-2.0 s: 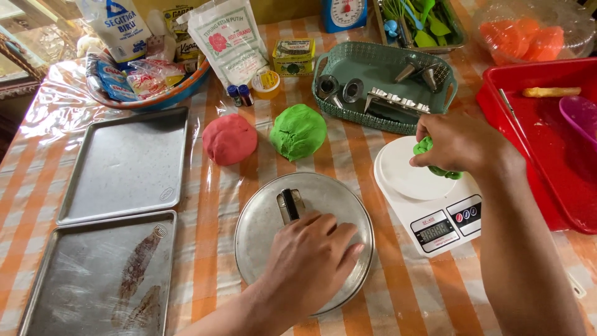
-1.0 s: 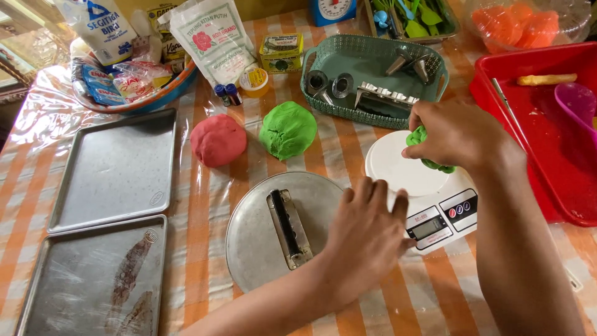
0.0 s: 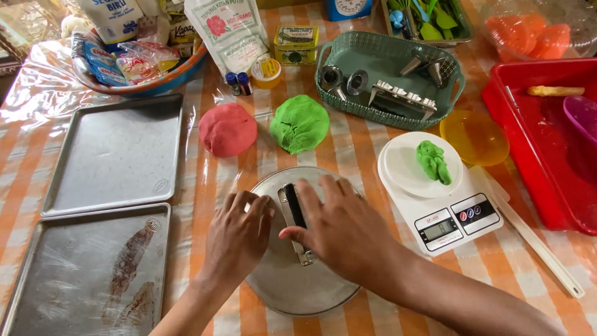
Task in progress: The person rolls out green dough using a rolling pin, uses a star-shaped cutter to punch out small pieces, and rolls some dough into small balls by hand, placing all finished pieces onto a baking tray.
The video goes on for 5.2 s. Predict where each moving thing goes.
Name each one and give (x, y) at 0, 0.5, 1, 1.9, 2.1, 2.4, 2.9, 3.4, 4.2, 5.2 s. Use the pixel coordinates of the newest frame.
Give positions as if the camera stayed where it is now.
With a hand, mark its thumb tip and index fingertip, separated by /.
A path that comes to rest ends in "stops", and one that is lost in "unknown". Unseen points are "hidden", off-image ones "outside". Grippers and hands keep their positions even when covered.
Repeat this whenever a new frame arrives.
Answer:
left hand: (269, 212)/(267, 204) (289, 286)/(272, 194) (284, 285)/(272, 191) (268, 163)/(268, 162) (262, 168)/(256, 169) (278, 238)/(262, 227) (285, 249)/(265, 227) (291, 248)/(265, 228) (290, 230)/(297, 210) (292, 239)/(300, 222)
right hand: (279, 235)/(300, 185) (342, 206)/(325, 177) (346, 205)/(321, 175) (340, 200)/(324, 179) (332, 198)/(328, 184) (296, 186)/(310, 179) (291, 203)/(293, 177) (301, 192)/(301, 167) (302, 199)/(297, 175) (296, 204)/(287, 183)

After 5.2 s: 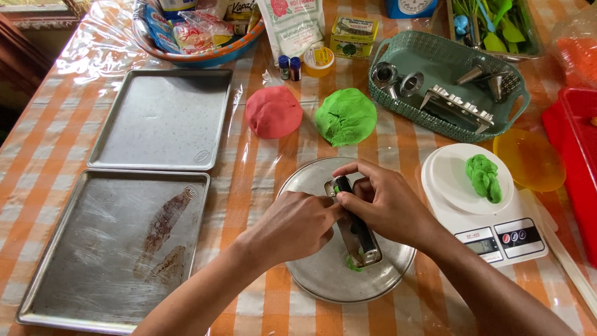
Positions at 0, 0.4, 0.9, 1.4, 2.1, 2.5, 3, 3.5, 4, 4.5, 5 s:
metal cutter with black handle: (354, 222) (359, 222) (361, 215) (372, 217) (379, 196) (387, 177) (457, 70) (465, 80) (472, 89) stops
green dough flower: hidden hidden (350, 226) (350, 226) (350, 226) (350, 226) (350, 226) (350, 226) (349, 222) (347, 225) (332, 206)
green dough flower: hidden hidden hidden hidden hidden (376, 230) (376, 230) (376, 230) (374, 230) (377, 239) (355, 212)
left hand: (330, 231)/(339, 216) (333, 222)/(342, 212) (335, 232)/(351, 225) (344, 234)/(354, 229) (350, 216)/(364, 213) (341, 211)/(349, 203) (320, 226)/(306, 219) (323, 229)/(307, 221) (348, 229)/(340, 226) (347, 239)/(344, 224) (329, 195)/(337, 200)
right hand: (343, 197)/(334, 174) (351, 191)/(340, 172) (349, 193)/(344, 167) (355, 191)/(351, 179) (383, 162)/(374, 142) (381, 155)/(379, 125) (475, 79)/(475, 62) (427, 94)/(432, 78) (373, 246)/(375, 230) (369, 251)/(370, 236) (370, 197)/(351, 204)

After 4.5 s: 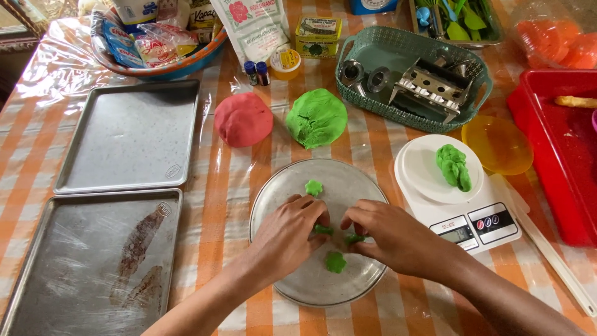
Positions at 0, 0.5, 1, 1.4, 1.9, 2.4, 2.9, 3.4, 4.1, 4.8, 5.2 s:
green dough flower: (323, 229) (304, 212) (239, 219) (149, 206) (150, 208) (144, 204) stops
green dough flower: (354, 239) (331, 214) (285, 214) (174, 201) (168, 201) (163, 201) (173, 201) (167, 202) stops
green dough flower: (336, 261) (336, 261) (336, 261) (336, 261) (336, 261) (336, 261) (336, 261) (336, 261) (334, 267) (341, 263) (346, 202)
left hand: (325, 241)/(321, 227) (300, 200)/(311, 205) (226, 210)/(245, 206) (149, 199)/(150, 192) (154, 204)/(152, 198) (150, 204)/(150, 194) (141, 201)/(142, 194) (224, 204)/(230, 198) (323, 192)/(316, 182) (319, 191)/(314, 187) (313, 189)/(320, 184)
right hand: (348, 251)/(348, 237) (343, 198)/(326, 207) (283, 210)/(277, 207) (158, 208)/(166, 199) (156, 204)/(160, 205) (173, 194)/(165, 206) (186, 188)/(172, 197) (258, 167)/(258, 169) (340, 277)/(343, 267) (341, 270)/(343, 267) (345, 208)/(339, 202)

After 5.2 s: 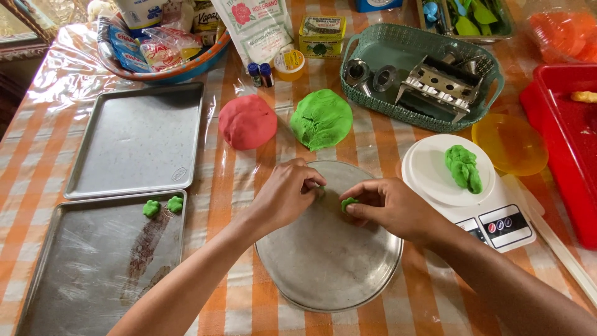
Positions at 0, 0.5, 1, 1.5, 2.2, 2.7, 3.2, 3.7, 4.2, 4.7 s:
green dough flower: (317, 190) (311, 204) (294, 209) (155, 217) (150, 231) stops
green dough flower: (349, 203) (340, 193) (335, 194) (185, 218) (160, 228) (166, 227) (171, 226) stops
left hand: (316, 191)/(323, 186) (290, 182)/(305, 183) (282, 199)/(290, 188) (153, 221)/(149, 199) (150, 232)/(149, 210) (151, 230)/(149, 208) (136, 212)/(136, 198) (304, 261)/(288, 248) (317, 193)/(307, 190) (327, 128)/(296, 140)
right hand: (348, 210)/(342, 203) (360, 177)/(337, 188) (346, 188)/(332, 190) (180, 219)/(182, 207) (163, 225)/(157, 223) (174, 223)/(163, 217) (220, 195)/(219, 196) (337, 243)/(348, 240) (358, 222)/(373, 228) (557, 247)/(563, 244)

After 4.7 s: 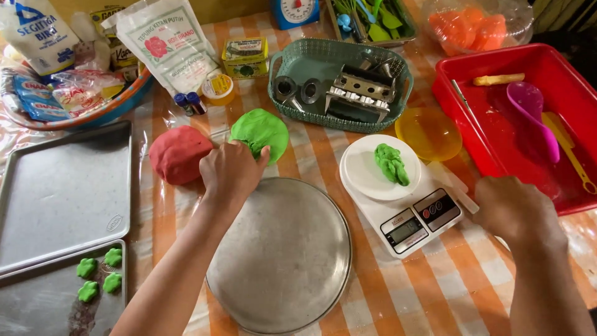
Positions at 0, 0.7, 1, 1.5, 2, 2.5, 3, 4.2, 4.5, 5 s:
white plastic spatula: (471, 205) (480, 206) (474, 184) (285, 159) (280, 163) (273, 166) (280, 169) (358, 123) (444, 95) (456, 87)
small green dough scrap: hidden hidden hidden hidden hidden hidden hidden (283, 166) (338, 164) (368, 154)
left hand: (268, 147)/(240, 164) (265, 152)/(237, 165) (266, 148)/(244, 160) (247, 166)/(242, 159) (238, 173)/(237, 173) (235, 180)/(237, 176) (218, 187)/(221, 177) (284, 181)/(292, 159) (346, 176)/(344, 151) (379, 162)/(361, 153)
right hand: (486, 222)/(491, 217) (466, 217)/(490, 213) (468, 190)/(484, 190) (284, 159)/(287, 169) (268, 160)/(280, 175) (260, 169)/(276, 181) (277, 170)/(289, 180) (373, 132)/(355, 120) (440, 104)/(438, 110) (453, 96)/(447, 87)

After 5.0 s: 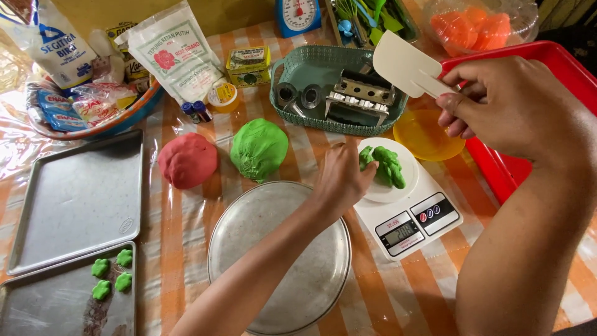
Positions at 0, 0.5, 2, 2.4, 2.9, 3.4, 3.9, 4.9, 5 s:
white plastic spatula: (440, 90) (447, 86) (444, 85) (442, 89) (423, 93) (422, 94) (421, 94) (441, 89) (441, 88)
small green dough scrap: (365, 157) (354, 161) (355, 161) (353, 162) (268, 135) hidden hidden (399, 135) (400, 136)
left hand: (376, 164)/(358, 156) (310, 171)/(312, 175) (355, 171)/(344, 153) (364, 176)/(347, 155) (263, 132)/(265, 136) (258, 140)/(249, 136) (249, 141)/(255, 130) (423, 195)/(393, 155) (416, 193)/(394, 154)
right hand: (441, 98)/(437, 90) (446, 94)/(445, 93) (442, 94)/(440, 95) (443, 96)/(437, 88) (429, 99)/(421, 96) (428, 99)/(420, 98) (424, 100)/(417, 99) (442, 98)/(438, 91) (442, 97)/(438, 90)

